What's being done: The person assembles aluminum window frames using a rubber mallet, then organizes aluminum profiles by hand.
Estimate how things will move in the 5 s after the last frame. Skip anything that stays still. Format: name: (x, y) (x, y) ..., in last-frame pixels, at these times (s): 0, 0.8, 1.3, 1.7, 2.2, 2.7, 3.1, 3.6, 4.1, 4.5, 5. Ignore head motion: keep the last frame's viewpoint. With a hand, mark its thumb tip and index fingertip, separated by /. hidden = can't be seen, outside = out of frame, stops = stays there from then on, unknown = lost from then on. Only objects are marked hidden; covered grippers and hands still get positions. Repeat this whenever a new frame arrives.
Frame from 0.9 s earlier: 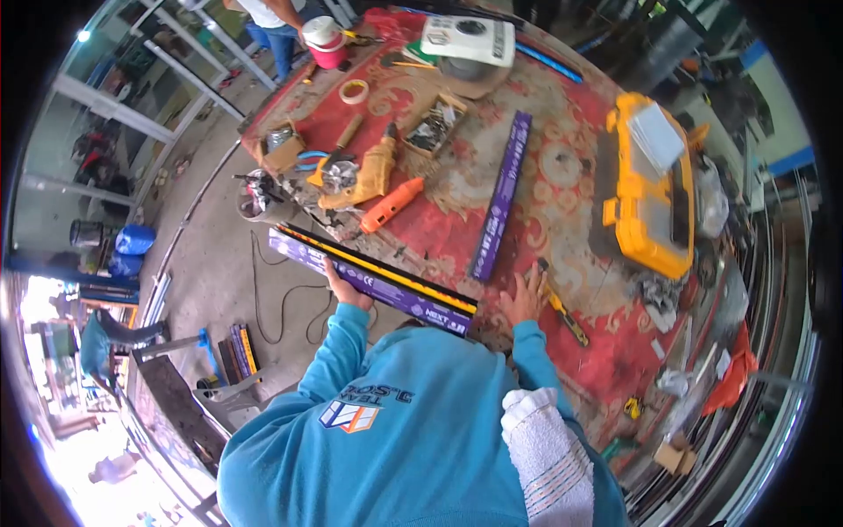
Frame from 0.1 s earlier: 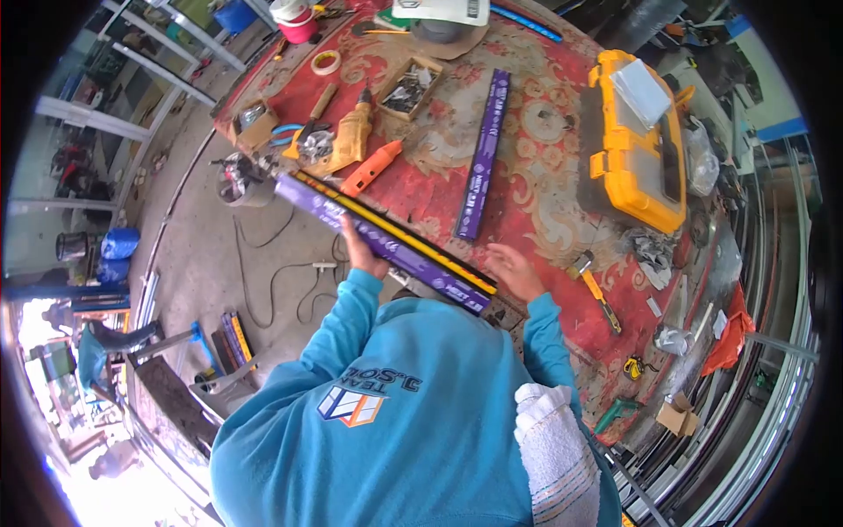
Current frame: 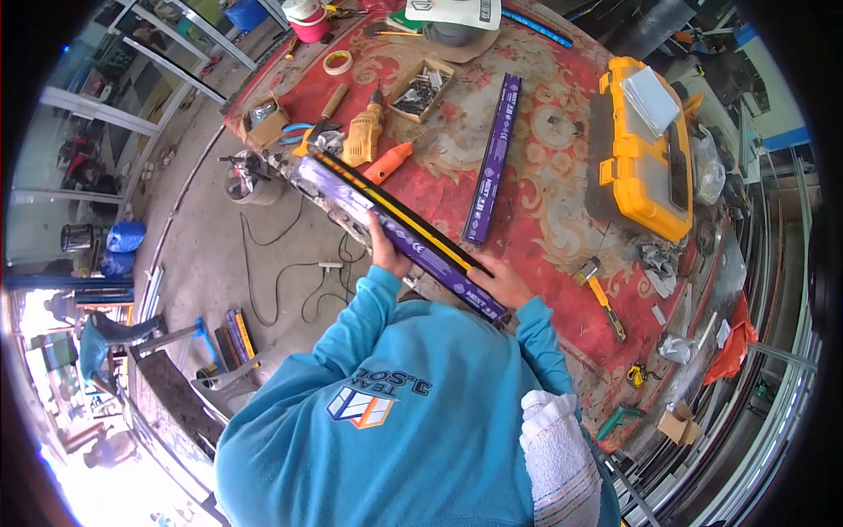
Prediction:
purple-wrapped aluminum profile: (402, 240) (411, 233) (405, 231) (420, 213) (442, 181) (430, 175) (467, 184) (537, 232) (520, 208) stops
black aluminum profile with yellow label: (403, 217) (523, 160) (528, 175) (518, 213) (516, 196) (440, 155) (485, 175) (553, 227) (530, 208) (531, 215) (531, 215)
purple-wrapped aluminum profile: (495, 157) (495, 157) (495, 157) (495, 157) (495, 157) (495, 157) (495, 157) (495, 157) (485, 111) (485, 134) (517, 147)
purple-wrapped aluminum profile: hidden hidden hidden hidden hidden hidden hidden hidden (472, 121) (464, 145) (491, 147)
left hand: (368, 213)/(399, 208) (379, 210)/(408, 210) (373, 209)/(396, 216) (372, 181)/(420, 190) (391, 149)/(444, 155) (396, 146)/(441, 146) (446, 159)/(482, 169) (487, 225)/(475, 177) (441, 189)/(427, 153) (438, 193)/(418, 173) (452, 207)/(445, 187)
right hand: (475, 270)/(473, 258) (556, 263)/(558, 255) (551, 278)/(554, 270) (538, 298)/(535, 297) (529, 289)/(529, 283) (474, 266)/(487, 248) (487, 283)/(514, 260) (517, 295)/(538, 289) (507, 255)/(533, 251) (521, 286)/(532, 285) (522, 293)/(530, 288)

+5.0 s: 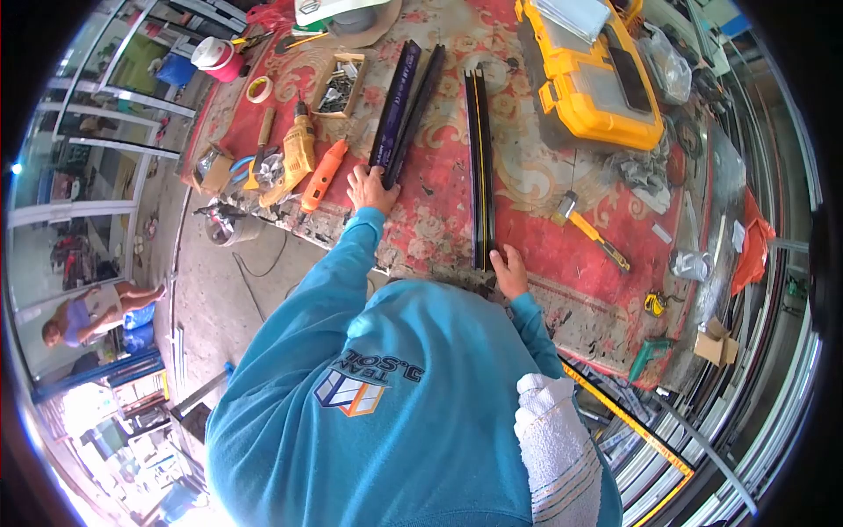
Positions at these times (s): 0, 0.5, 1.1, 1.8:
purple-wrapped aluminum profile: (394, 111) (380, 119) (392, 138) (398, 138)
purple-wrapped aluminum profile: (415, 116) (411, 120) (423, 144) (409, 136)
left hand: (396, 188)/(383, 171) (397, 192)/(385, 178) (439, 227)/(398, 203) (400, 211)/(387, 199)

